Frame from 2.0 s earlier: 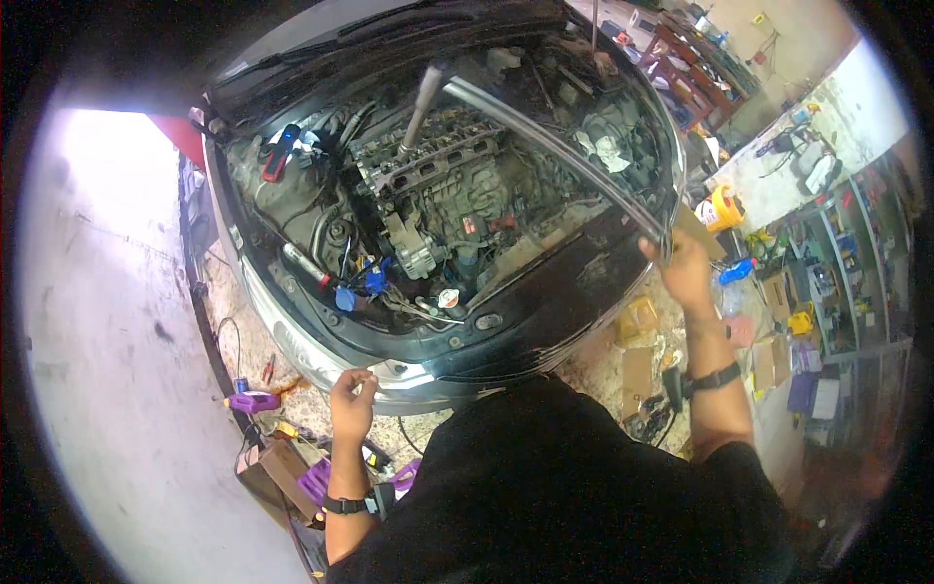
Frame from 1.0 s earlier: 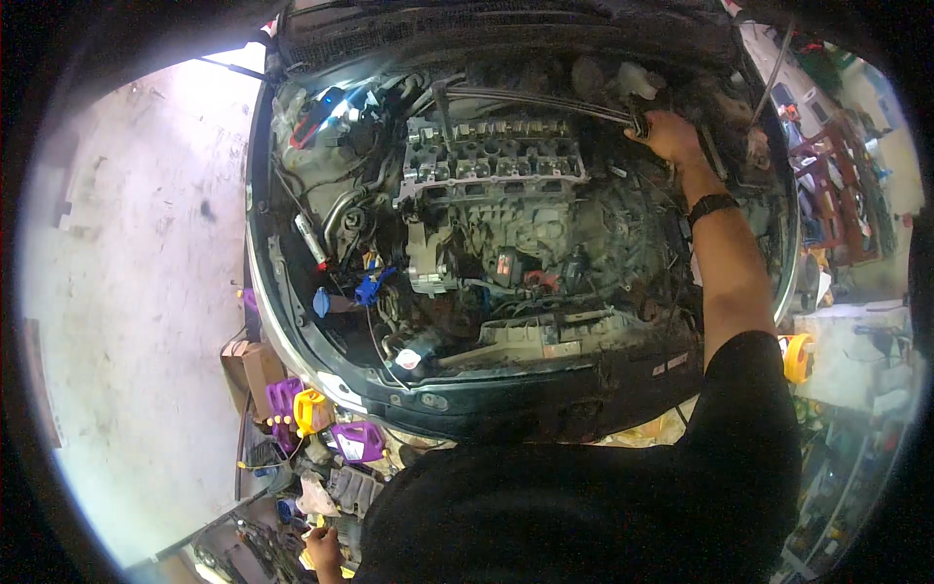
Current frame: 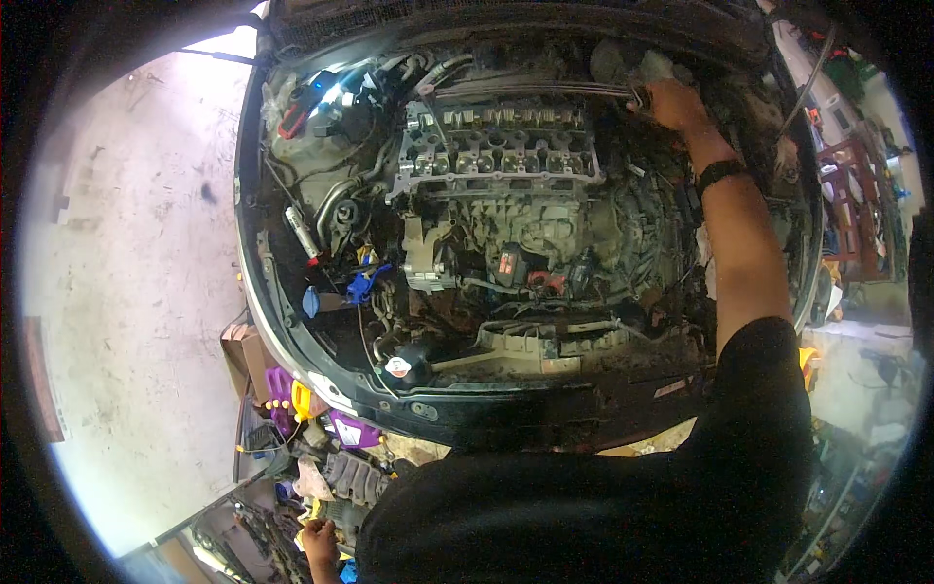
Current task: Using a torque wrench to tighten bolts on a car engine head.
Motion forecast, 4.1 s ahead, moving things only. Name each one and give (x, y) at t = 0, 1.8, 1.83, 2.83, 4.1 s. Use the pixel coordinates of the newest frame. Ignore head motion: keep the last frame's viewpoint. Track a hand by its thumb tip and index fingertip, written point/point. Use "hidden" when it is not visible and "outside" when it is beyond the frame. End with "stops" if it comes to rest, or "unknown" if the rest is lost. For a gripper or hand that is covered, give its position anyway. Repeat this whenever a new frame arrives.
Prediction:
beam torque wrench with socket extension: (540, 88) (547, 160) (548, 161) (444, 210) (375, 239)
left hand: (330, 521)/(326, 522) (408, 203)/(412, 195) (406, 203)/(411, 195) (405, 198)/(411, 194) (405, 195)/(414, 190)
right hand: (628, 106)/(647, 89) (646, 268)/(637, 274) (648, 268)/(638, 274) (448, 341)/(447, 338) (339, 321)/(351, 316)

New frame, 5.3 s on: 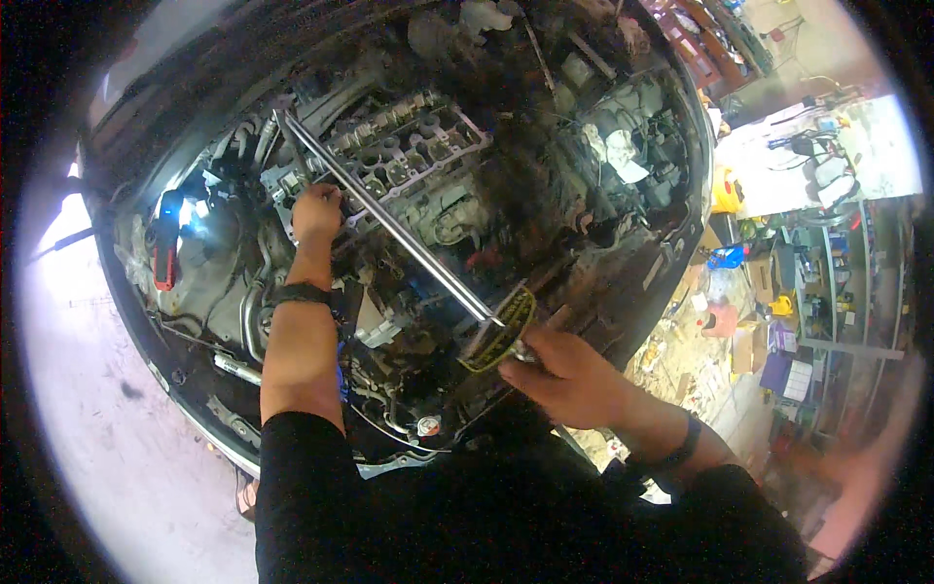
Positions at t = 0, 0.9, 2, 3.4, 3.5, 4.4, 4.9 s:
beam torque wrench with socket extension: (406, 238) (600, 234) (651, 133) (475, 35) (480, 38) (470, 23) (461, 23)
left hand: (339, 194)/(332, 193) (376, 120)/(360, 116) (357, 181)/(335, 182) (304, 241)/(290, 248) (307, 239)/(293, 246) stops
right hand: (507, 369)/(501, 344) (590, 348)/(597, 341) (657, 246)/(663, 246) (564, 35)/(573, 20) (571, 30)/(569, 13) (546, 22)/(547, 11) (550, 17)/(549, 11)

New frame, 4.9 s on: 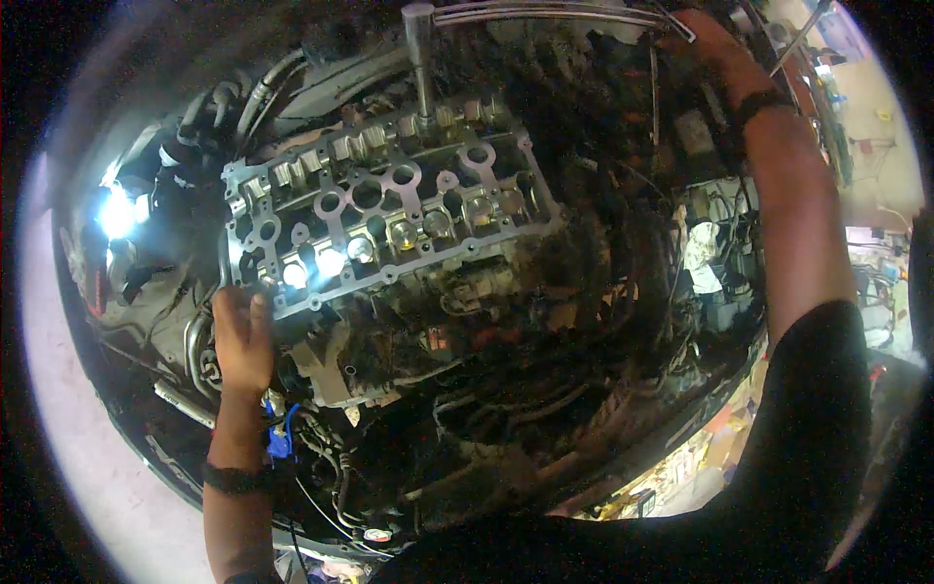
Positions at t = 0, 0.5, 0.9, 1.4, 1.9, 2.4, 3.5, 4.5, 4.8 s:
beam torque wrench with socket extension: (558, 10) (608, 58) (622, 92) (551, 245) (300, 392) (353, 399) (466, 375) (605, 46) (599, 46)
left hand: (257, 297)/(245, 294) (264, 289)/(247, 288) (272, 280)/(253, 274) (274, 281)/(251, 277) (283, 277)/(259, 274) (278, 275)/(255, 269) (282, 276)/(259, 271) (268, 285)/(248, 277) (267, 283)/(250, 280)
right hand: (683, 48)/(683, 39) (713, 132)/(723, 111) (731, 214)/(758, 209) (620, 458)/(625, 469) (307, 473)/(318, 488) (365, 506)/(388, 503) outside/(553, 562) (720, 129)/(745, 114) (714, 127)/(734, 117)

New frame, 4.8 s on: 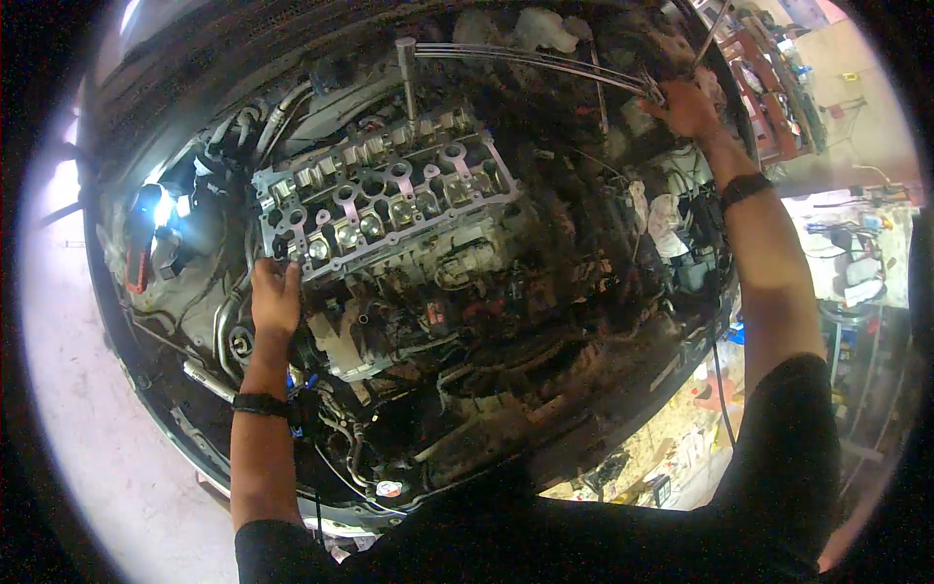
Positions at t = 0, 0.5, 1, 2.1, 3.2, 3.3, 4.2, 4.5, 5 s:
beam torque wrench with socket extension: (540, 58) (524, 44) (513, 34) (556, 81) (538, 146) (537, 149) (435, 223) (379, 239) (333, 243)
right hand: (640, 105)/(662, 94) (610, 65)/(623, 52) (601, 49)/(613, 35) (659, 149)/(685, 144) (665, 269)/(651, 267) (659, 279)/(646, 276) (489, 382)/(480, 371) (411, 394)/(405, 383) (367, 378)/(363, 370)

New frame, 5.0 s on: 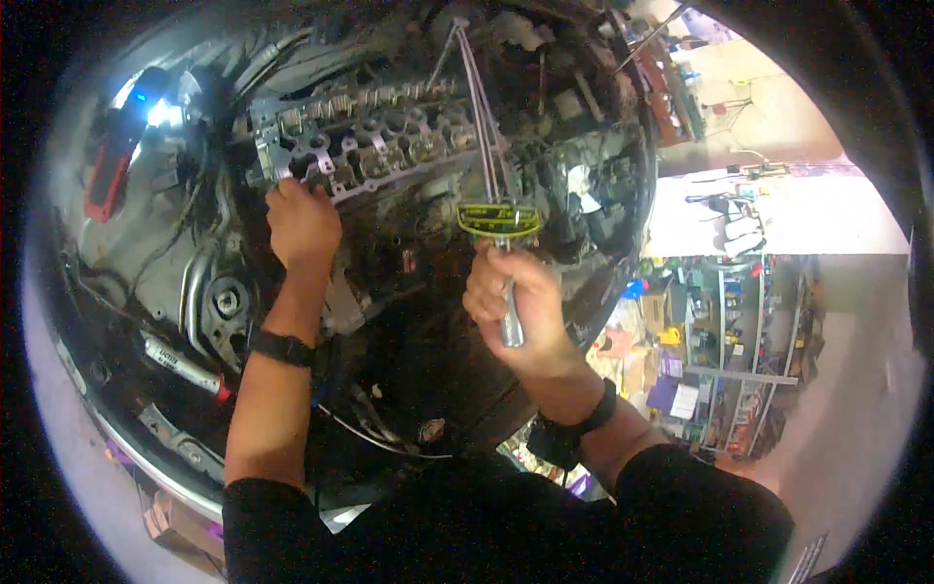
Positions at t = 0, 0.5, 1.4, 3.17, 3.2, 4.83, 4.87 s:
beam torque wrench with socket extension: (486, 139) (458, 141) (533, 138) (552, 275) (553, 275) (565, 273) (564, 270)
left hand: (320, 198)/(294, 198) (315, 197)/(292, 193) (287, 201)/(269, 198) (437, 87)/(423, 78) (439, 93)/(426, 84) (445, 132)/(423, 115) (451, 133)/(429, 114)
right hand: (501, 255)/(488, 253) (438, 236)/(437, 245) (529, 241)/(519, 250) (558, 366)/(562, 359) (560, 364)/(563, 358) (561, 354)/(565, 351) (562, 353)/(567, 350)

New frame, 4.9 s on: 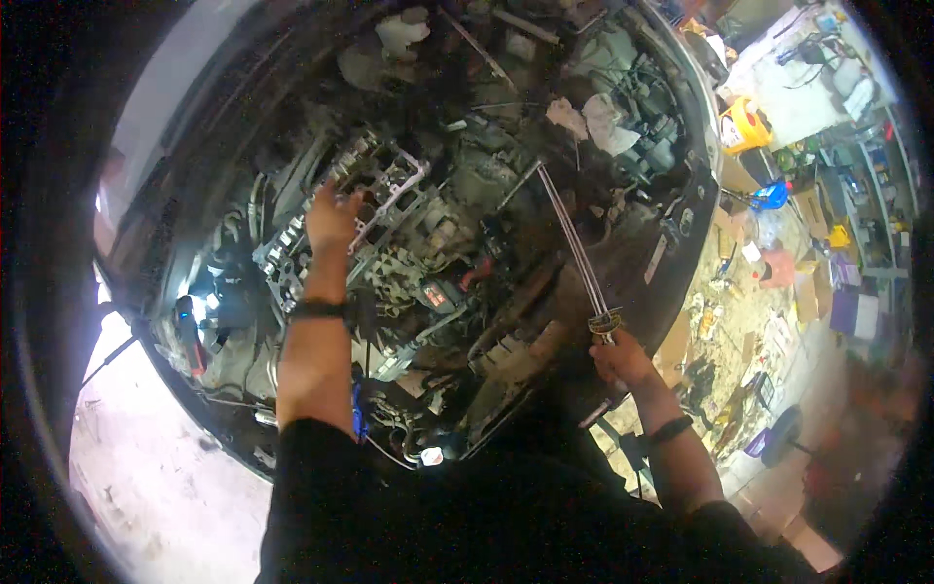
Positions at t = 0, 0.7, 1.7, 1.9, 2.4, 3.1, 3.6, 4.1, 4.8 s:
beam torque wrench with socket extension: (576, 245) (579, 258) (480, 8) (439, 57) (412, 81) (403, 69) (399, 70) (414, 82) (360, 275)
left hand: (360, 192)/(339, 189) (405, 583)/(392, 583) unknown
right hand: (593, 350)/(603, 345) (598, 368)/(604, 361) (693, 85)/(693, 72) (591, 64)/(590, 44) (530, 52)/(530, 34) (504, 36)/(505, 15) (489, 33)/(491, 14) (531, 63)/(545, 43) (463, 337)/(463, 340)

